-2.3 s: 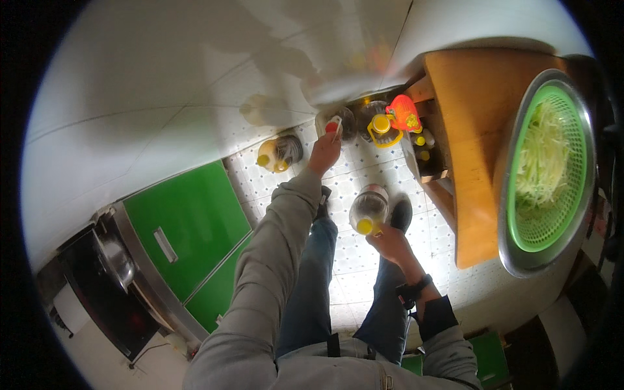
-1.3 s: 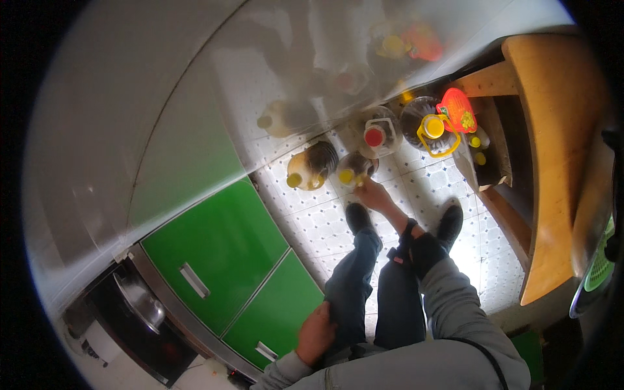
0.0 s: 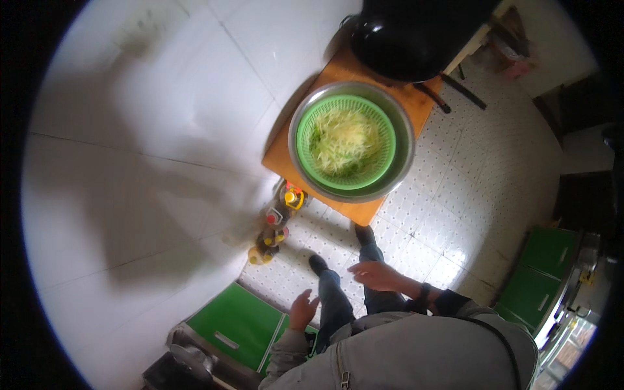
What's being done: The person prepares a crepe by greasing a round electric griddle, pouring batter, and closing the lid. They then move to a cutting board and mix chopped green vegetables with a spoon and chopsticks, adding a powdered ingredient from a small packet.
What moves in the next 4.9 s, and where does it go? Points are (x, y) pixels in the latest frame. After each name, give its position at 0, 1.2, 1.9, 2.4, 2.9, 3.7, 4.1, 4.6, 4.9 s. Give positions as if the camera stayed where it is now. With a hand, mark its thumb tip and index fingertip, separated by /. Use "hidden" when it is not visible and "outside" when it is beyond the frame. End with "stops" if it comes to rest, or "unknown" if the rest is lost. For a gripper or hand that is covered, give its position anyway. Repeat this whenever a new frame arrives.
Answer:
pair of brown chopsticks: hidden (521, 367) (521, 367) (521, 367) (521, 367) (518, 363) (520, 358) (524, 362) outside
left hand: (317, 300)/(309, 293) (489, 319)/(486, 312) (508, 349)/(509, 344) (517, 366)/(519, 364) (522, 356)/(522, 358) (513, 358)/(517, 357) (517, 349)/(517, 351) (523, 353)/(523, 354) (516, 377)/(515, 378)
right hand: (355, 278)/(351, 271) (460, 377)/(460, 371) outside outside outside outside/(497, 389) outside (507, 387)/(505, 384) (513, 389)/(513, 386)

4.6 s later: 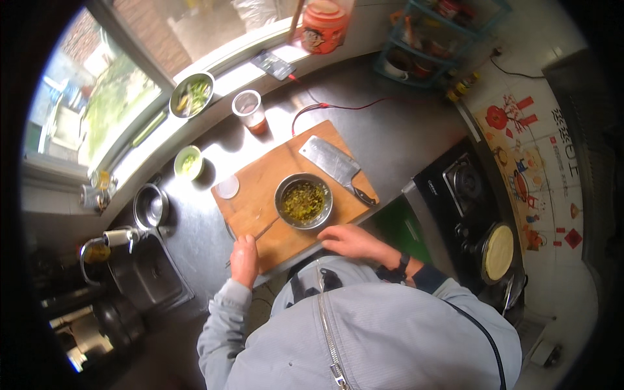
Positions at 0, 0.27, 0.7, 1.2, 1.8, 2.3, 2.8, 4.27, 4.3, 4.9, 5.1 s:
pair of brown chopsticks: (253, 240) (304, 216) (343, 192) (345, 191) (318, 201) (338, 182) (346, 188) (329, 197) (327, 202) (336, 199) (345, 190)
steel bowl of chopped greens: (303, 201) (303, 201) (303, 201) (303, 202) (300, 202) (291, 198) stops
left hand: (249, 246)/(250, 245) (285, 232)/(286, 229) (277, 225)/(264, 213) (298, 223)/(296, 205) (296, 224)/(293, 200) (288, 223)/(287, 206) stops
right hand: (324, 244)/(320, 236) (306, 221)/(300, 216) (357, 189)/(354, 184) (355, 191)/(351, 186) (335, 200)/(331, 196) (351, 175)/(347, 178) (358, 170)/(354, 173) (349, 176)/(345, 180) (347, 181)/(343, 186) (352, 187)/(347, 190) (360, 174)/(356, 177)

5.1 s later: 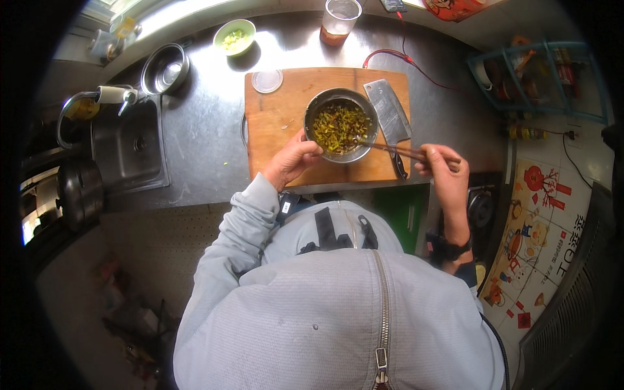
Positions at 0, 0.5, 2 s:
pair of brown chopsticks: (403, 152) (404, 152) (382, 140)
right hand: (426, 147)/(418, 146) (419, 145)/(413, 145) (414, 128)/(403, 128)

